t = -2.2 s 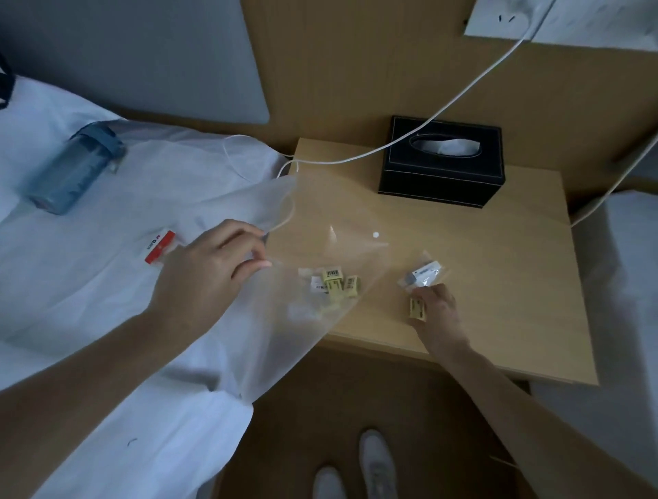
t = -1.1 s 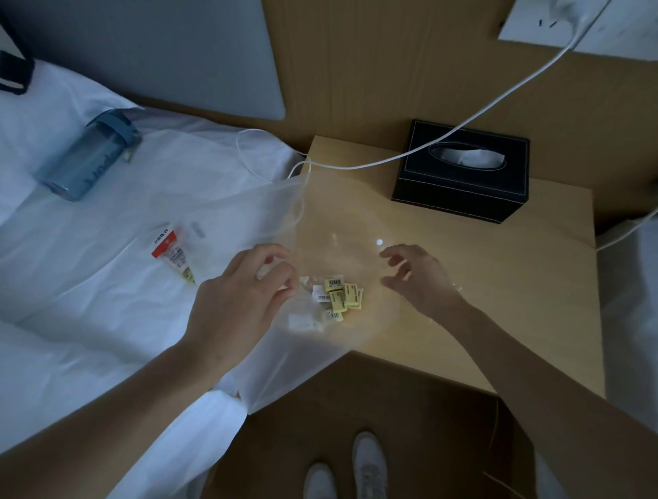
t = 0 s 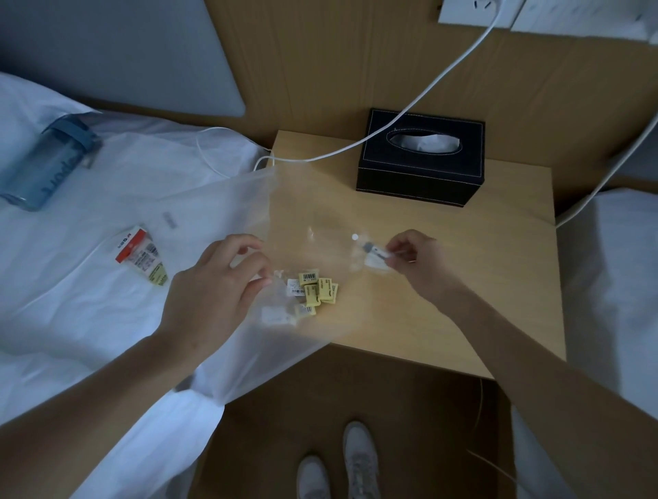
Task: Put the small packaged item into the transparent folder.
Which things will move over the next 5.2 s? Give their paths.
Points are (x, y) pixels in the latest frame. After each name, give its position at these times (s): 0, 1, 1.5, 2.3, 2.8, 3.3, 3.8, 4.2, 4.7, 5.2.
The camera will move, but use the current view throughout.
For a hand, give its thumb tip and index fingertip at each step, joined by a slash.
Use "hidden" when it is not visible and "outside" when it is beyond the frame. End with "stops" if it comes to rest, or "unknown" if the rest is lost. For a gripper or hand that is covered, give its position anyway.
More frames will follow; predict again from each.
transparent snap folder: (267, 278) (223, 275) outside outside outside outside outside outside (188, 225) (534, 286)
white item in clear wrapper: (375, 255) (263, 284) hidden hidden hidden hidden hidden hidden hidden hidden
yellow eraser: (157, 275) hidden hidden (142, 278) (113, 266) outside hidden hidden hidden hidden
left hand: (263, 288)/(261, 282) (205, 276)/(195, 274) outside outside outside outside outside outside (115, 159)/(122, 175) (585, 223)/(528, 221)
right hand: (387, 259)/(387, 249) (335, 247)/(315, 243) (237, 212)/(213, 206) (158, 289)/(158, 266) (122, 268)/(130, 255) (14, 319)/(5, 314) (30, 276)/(25, 275) (111, 226)/(100, 226) (367, 197)/(358, 194) (647, 340)/(648, 337)

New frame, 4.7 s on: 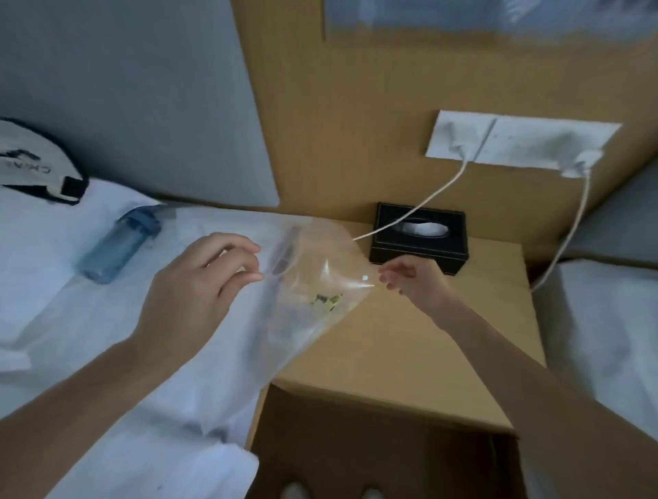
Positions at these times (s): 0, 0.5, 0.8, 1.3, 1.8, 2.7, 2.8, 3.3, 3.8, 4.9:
transparent snap folder: (288, 303) (499, 338) (593, 384) outside outside (648, 388) (648, 390) (640, 379) (622, 383) (573, 393)
white item in clear wrapper: hidden outside outside outside outside (608, 399) (591, 397) outside (643, 411) hidden
left hand: (256, 268)/(248, 274) (519, 300)/(491, 297) (623, 347)/(579, 335) outside outside/(652, 354) (652, 383)/(625, 374) (655, 385)/(623, 375) (648, 380)/(612, 372) (625, 377)/(609, 372) (592, 379)/(602, 375)
right hand: (384, 276)/(378, 273) (598, 379)/(595, 375) outside outside outside (624, 397)/(623, 391) (610, 395)/(601, 391) (652, 404)/(637, 393) outside (655, 459)/outside

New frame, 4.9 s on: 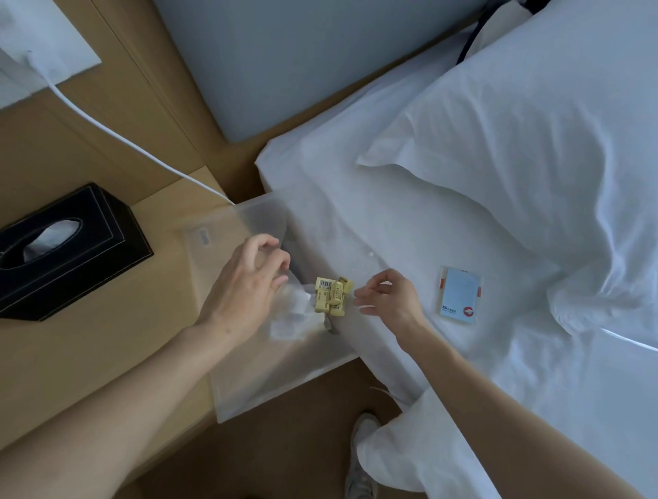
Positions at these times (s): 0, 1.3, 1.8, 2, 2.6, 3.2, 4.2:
transparent snap folder: (278, 303) (247, 312) (153, 386) (144, 392) (137, 378) (139, 382) (153, 407)
left hand: (277, 281)/(278, 273) (249, 294)/(255, 289) (150, 369)/(157, 336) (138, 393)/(128, 354) (102, 440)/(76, 409) (72, 442)/(76, 429) (69, 469)/(67, 442)
right hand: (372, 295)/(370, 288) (316, 260)/(317, 274) (221, 318)/(222, 327) (212, 317)/(208, 328) (204, 308)/(198, 316) (210, 317)/(195, 320) (235, 341)/(227, 345)

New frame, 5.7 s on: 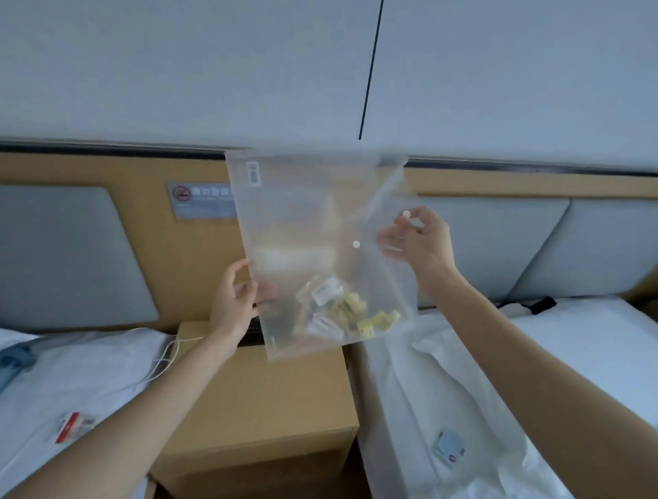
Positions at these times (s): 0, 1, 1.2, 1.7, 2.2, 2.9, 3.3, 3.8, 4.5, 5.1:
transparent snap folder: (324, 250) (295, 123) (293, 146) (286, 157) (266, 248) (250, 243) (240, 288) (255, 350) (271, 382) (279, 386)
left hand: (253, 279)/(251, 259) (197, 188)/(201, 177) (196, 184)/(196, 173) (183, 201)/(184, 190) (197, 301)/(201, 298) (193, 297)/(199, 294) (181, 335)/(184, 331) (199, 389)/(202, 383) (233, 421)/(236, 419) (240, 406)/(229, 392)
right hand: (401, 219)/(397, 222) (420, 87)/(413, 94) (393, 112)/(388, 118) (398, 113)/(391, 119) (355, 194)/(352, 208) (328, 173)/(328, 185) (325, 249)/(324, 264) (325, 326)/(321, 333) (318, 352)/(316, 354) (332, 375)/(332, 376)

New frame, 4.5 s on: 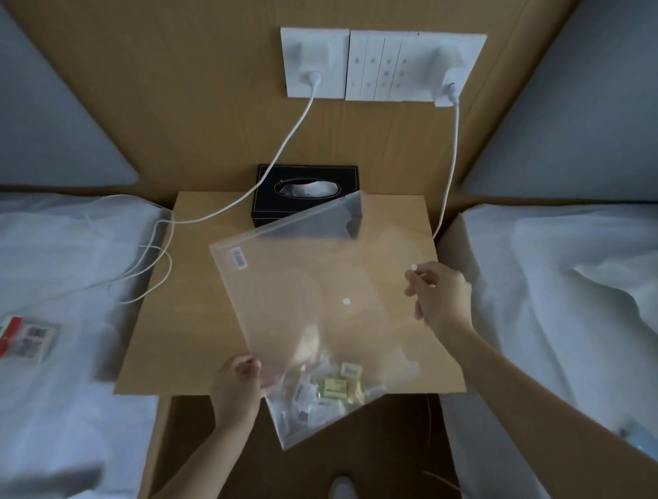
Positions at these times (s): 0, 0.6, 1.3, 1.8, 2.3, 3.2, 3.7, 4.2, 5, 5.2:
transparent snap folder: (319, 309) (333, 311) (345, 315) (334, 309) (330, 312) stops
left hand: (256, 359)/(260, 357) (267, 336)/(249, 313) (387, 363)/(371, 320) (380, 355)/(369, 316) (374, 354)/(351, 319) (362, 352)/(353, 320) (364, 349)/(347, 317) (363, 352)/(347, 312) (360, 355)/(349, 319) (358, 355)/(348, 320)
right hand: (412, 269)/(406, 271) (426, 305)/(426, 308) (425, 336)/(429, 313) (373, 335)/(377, 304) (367, 325)/(362, 294) (350, 332)/(363, 292) (361, 330)/(359, 316) (365, 330)/(359, 318) (364, 333)/(360, 324) (364, 334)/(358, 324)

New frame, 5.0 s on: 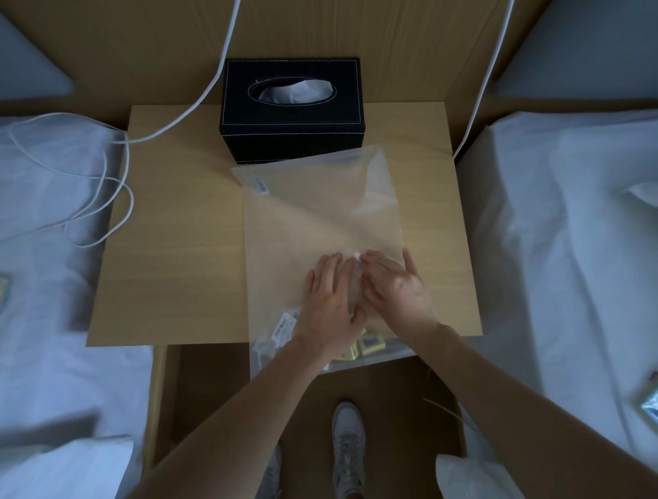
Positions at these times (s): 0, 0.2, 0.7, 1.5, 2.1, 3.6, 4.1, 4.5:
left hand: (362, 300)/(349, 259) (361, 300)/(348, 261) (362, 301)/(350, 261) (360, 304)/(346, 268) (364, 299)/(350, 257) (362, 299)/(346, 253) (343, 295)/(337, 254) (372, 329)/(356, 287)
right hand: (368, 275)/(362, 265) (367, 277)/(361, 265) (365, 284)/(358, 267) (374, 284)/(369, 258) (361, 276)/(352, 250) (367, 281)/(362, 259) (438, 309)/(431, 289) (424, 357)/(429, 328)

